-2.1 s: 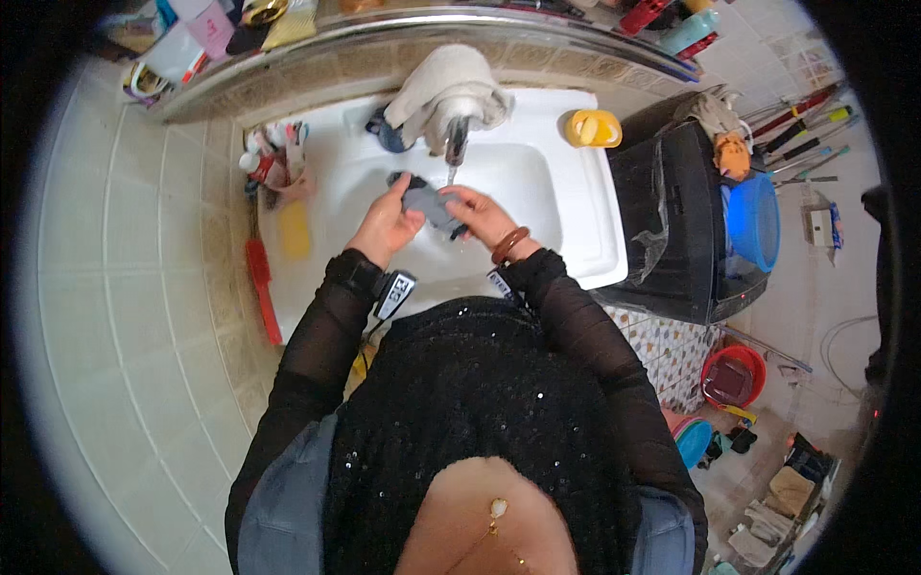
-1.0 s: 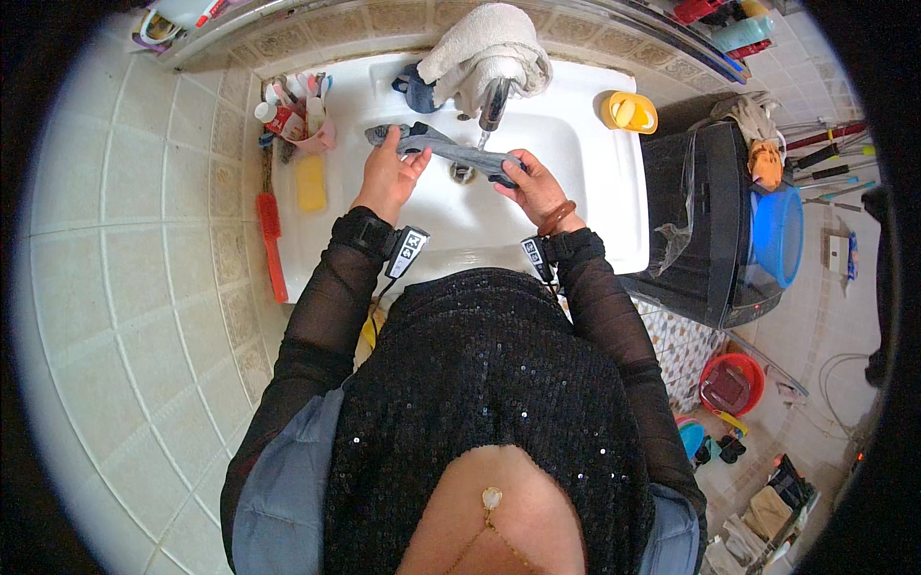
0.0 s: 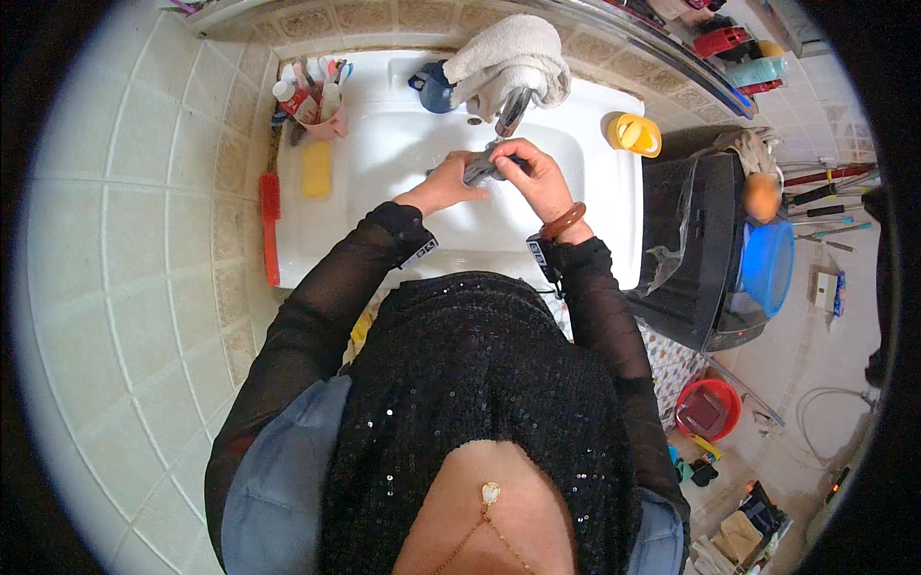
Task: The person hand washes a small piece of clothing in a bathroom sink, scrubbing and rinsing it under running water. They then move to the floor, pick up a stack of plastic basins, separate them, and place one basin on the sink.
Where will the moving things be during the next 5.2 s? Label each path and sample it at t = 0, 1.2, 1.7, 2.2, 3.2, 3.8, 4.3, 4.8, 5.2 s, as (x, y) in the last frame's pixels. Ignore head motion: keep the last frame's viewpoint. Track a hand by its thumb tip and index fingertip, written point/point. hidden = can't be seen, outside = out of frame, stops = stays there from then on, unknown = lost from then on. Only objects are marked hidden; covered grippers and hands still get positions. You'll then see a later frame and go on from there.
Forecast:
gray socks: (481, 167) (483, 158) (491, 166) (467, 207) (486, 213) (469, 224) (475, 214) stops
left hand: (483, 192)/(482, 163) (469, 199)/(489, 196) (448, 212)/(484, 182) (461, 210)/(481, 187) (464, 226)/(488, 185) (464, 219)/(466, 208) (481, 229)/(476, 220) (484, 239)/(483, 231) (485, 236)/(483, 227)
right hand: (499, 164)/(494, 158) (492, 160)/(473, 161) (487, 180)/(477, 176) (457, 218)/(458, 222) (476, 196)/(470, 201) (465, 237)/(472, 224) (476, 218)/(480, 202) (484, 215)/(487, 208) (485, 215)/(487, 207)

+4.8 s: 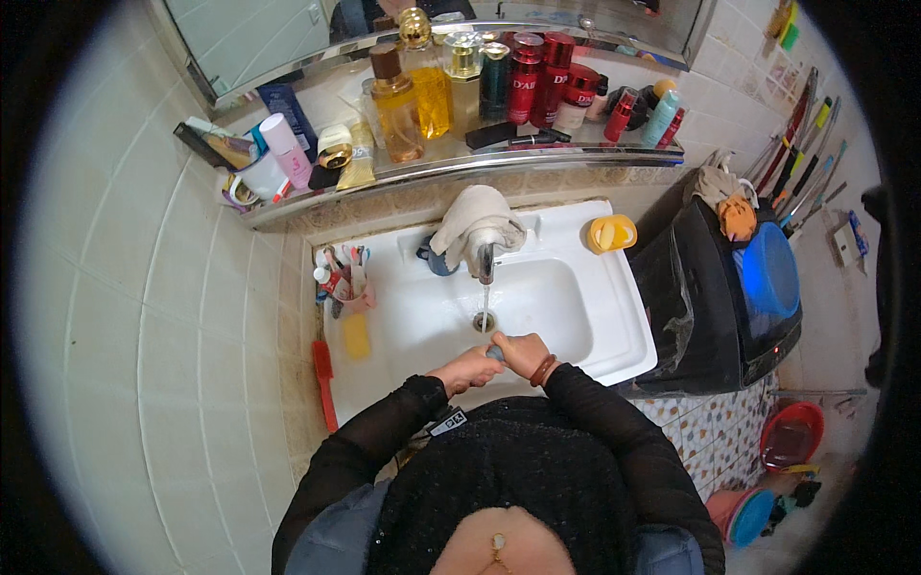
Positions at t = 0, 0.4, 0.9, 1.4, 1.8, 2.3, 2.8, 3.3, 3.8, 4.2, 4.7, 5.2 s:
gray socks: (495, 352) (493, 351) (494, 352) (496, 350) (496, 346) (528, 320) (551, 315) (561, 324) (563, 327) (557, 325) (553, 329) (548, 338)
left hand: (502, 369)/(501, 363) (502, 366)/(500, 359) (501, 364)/(499, 359) (500, 360)/(495, 361) (495, 352)/(490, 358) (469, 334)/(486, 330) (440, 272)/(467, 276) (447, 256)/(478, 263) (442, 251)/(470, 257) (438, 265)/(466, 270) (428, 310)/(444, 311) (439, 323)/(450, 325)
right hand: (499, 350)/(500, 343) (500, 350)/(500, 342) (501, 349)/(501, 343) (501, 348)/(501, 340) (502, 344)/(502, 335) (531, 334)/(542, 311) (547, 327)/(563, 309) (557, 333)/(572, 314) (561, 335)/(574, 316) (556, 333)/(569, 315) (551, 339)/(562, 321) (546, 350)/(558, 329)

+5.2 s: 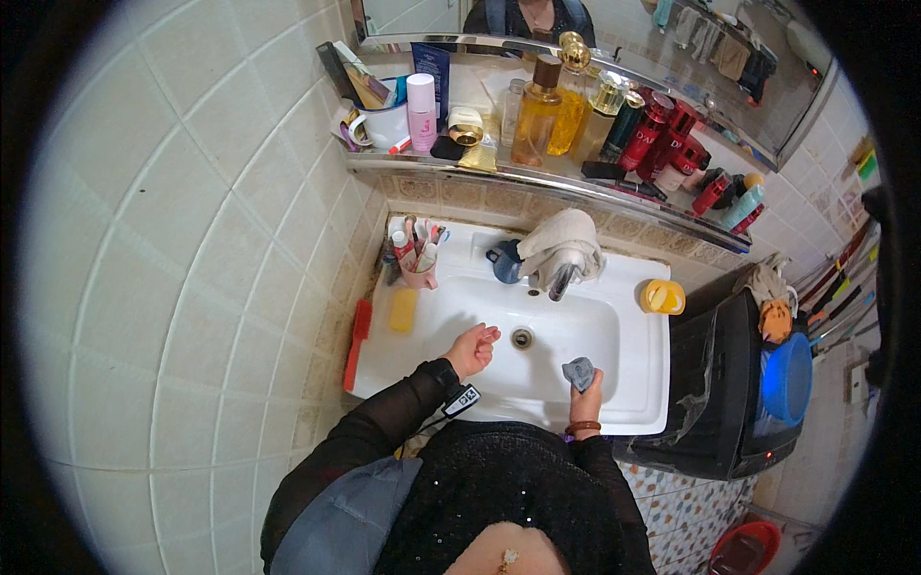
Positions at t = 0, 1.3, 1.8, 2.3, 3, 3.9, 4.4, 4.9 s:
gray socks: (578, 374) (639, 541) outside outside outside outside outside outside
left hand: (484, 325)/(494, 331) (635, 543)/(642, 533) outside outside/(663, 574) outside (735, 569)/(734, 568) (739, 558)/(736, 556) (736, 560)/(733, 558)
right hand: (573, 385)/(590, 368) (611, 550)/(645, 545) outside outside outside outside outside outside

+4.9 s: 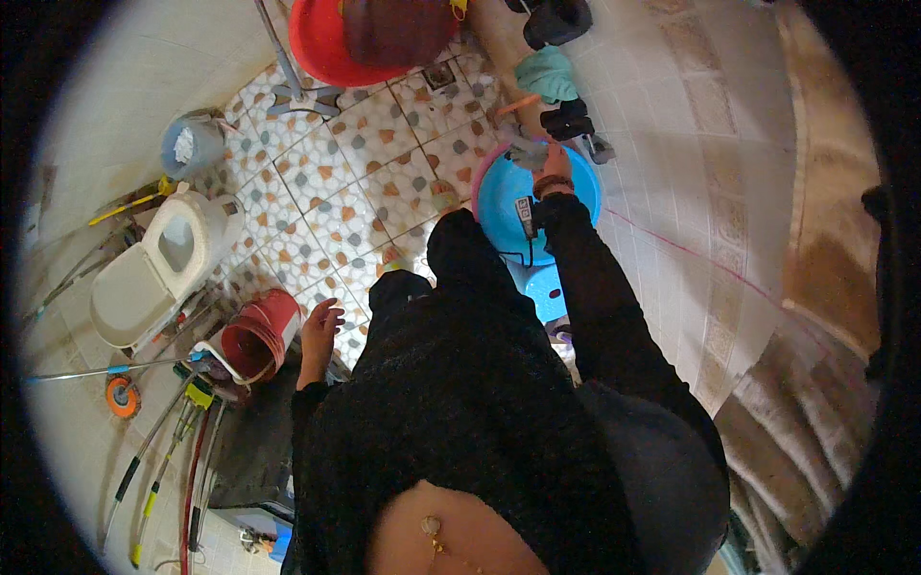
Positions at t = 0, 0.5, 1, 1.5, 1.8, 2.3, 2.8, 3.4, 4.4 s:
gray socks: (527, 151) (546, 138) (530, 101) (559, 128) (581, 139) (581, 131) (578, 133) (577, 140) (581, 140)
left hand: (335, 313)/(335, 303) (350, 332)/(351, 325) (350, 323)/(351, 316) (352, 319)/(354, 311) (356, 320)/(357, 312) (358, 318)/(360, 311) (357, 324)/(359, 316) (363, 332)/(366, 323) (369, 322)/(371, 313)
right hand: (542, 143)/(545, 138) (557, 129)/(562, 117) (542, 99)/(551, 89) (578, 115)/(581, 117) (594, 128)/(600, 126) (608, 130)/(603, 120) (598, 138)/(599, 130) (588, 140)/(587, 133) (581, 143)/(593, 133)

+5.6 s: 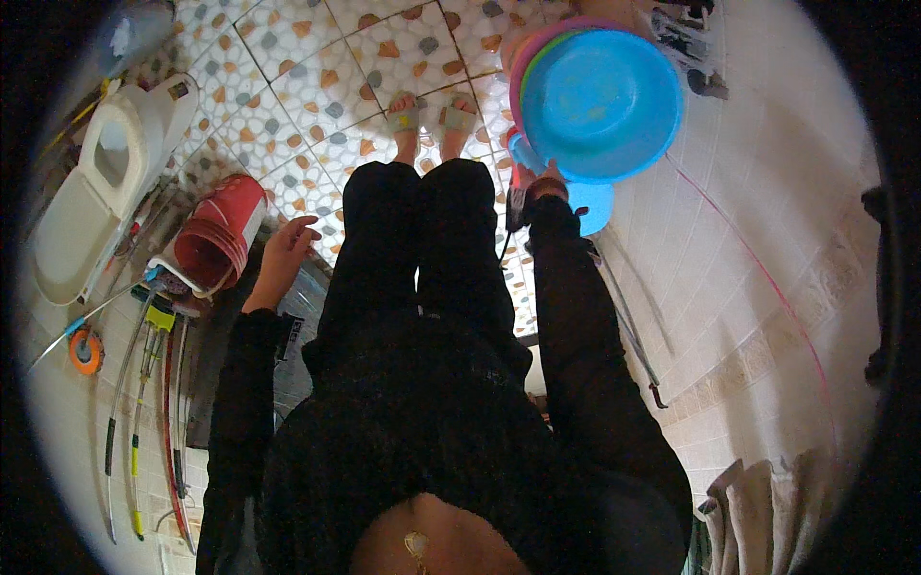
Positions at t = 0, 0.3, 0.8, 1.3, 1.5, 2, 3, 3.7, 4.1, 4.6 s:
blue plastic basin: (600, 105) (607, 113) (601, 235) (572, 278) (568, 283) (576, 273) (533, 173) (488, 181) stops
green basin with beige cloth: (528, 75) (528, 75) (528, 75) (556, 106) (550, 108) (515, 109) (331, 154) (290, 197) (261, 241) (243, 360)
pink plastic basin: (517, 75) (517, 75) (517, 75) (550, 114) (543, 115) (512, 113) (337, 145) (300, 179) (264, 222) (236, 347)
left hand: (312, 231)/(318, 220) (342, 213)/(349, 203) (474, 117)/(468, 113) (513, 97)/(496, 83) (487, 106)/(498, 91) (450, 122)/(449, 108) (278, 231)/(278, 218) (257, 285)/(262, 269) (262, 330)/(259, 313) (288, 407)/(283, 397)
right hand: (519, 169)/(541, 161) (562, 160)/(554, 154) (557, 290)/(551, 290) (518, 317)/(514, 312) (513, 321)/(510, 317) (522, 308)/(515, 304) (500, 233)/(503, 224) (491, 244)/(483, 238) (392, 239)/(389, 217) (263, 368)/(250, 342)

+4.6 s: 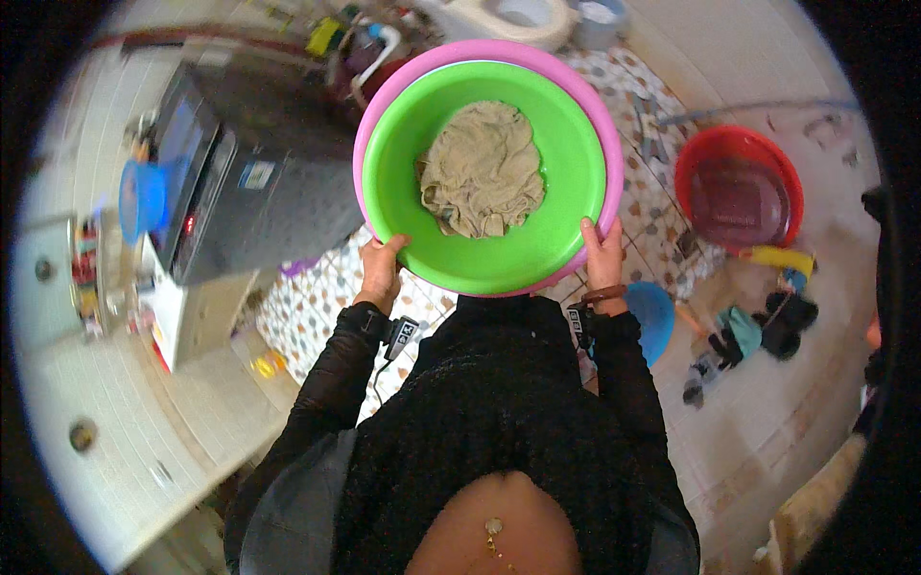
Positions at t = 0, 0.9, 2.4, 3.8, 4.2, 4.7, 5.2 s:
green basin with beige cloth: (484, 175) (408, 304) (588, 323) (561, 336) (591, 366) (581, 377) (585, 398)
pink plastic basin: (489, 167) (406, 298) (589, 315) (563, 331) (593, 363) (585, 376) (559, 356)
left hand: (402, 237)/(404, 228) (433, 366)/(434, 364) (601, 383)/(588, 376) (568, 390)/(564, 383) (562, 392)/(557, 383) (539, 401)/(533, 385) (519, 391)/(515, 381)
right hand: (582, 221)/(597, 208) (460, 225)/(446, 203) (664, 196)/(660, 160) (640, 63)/(637, 39) (589, 274)/(573, 253) (608, 351)/(585, 340) (592, 347)/(581, 330)

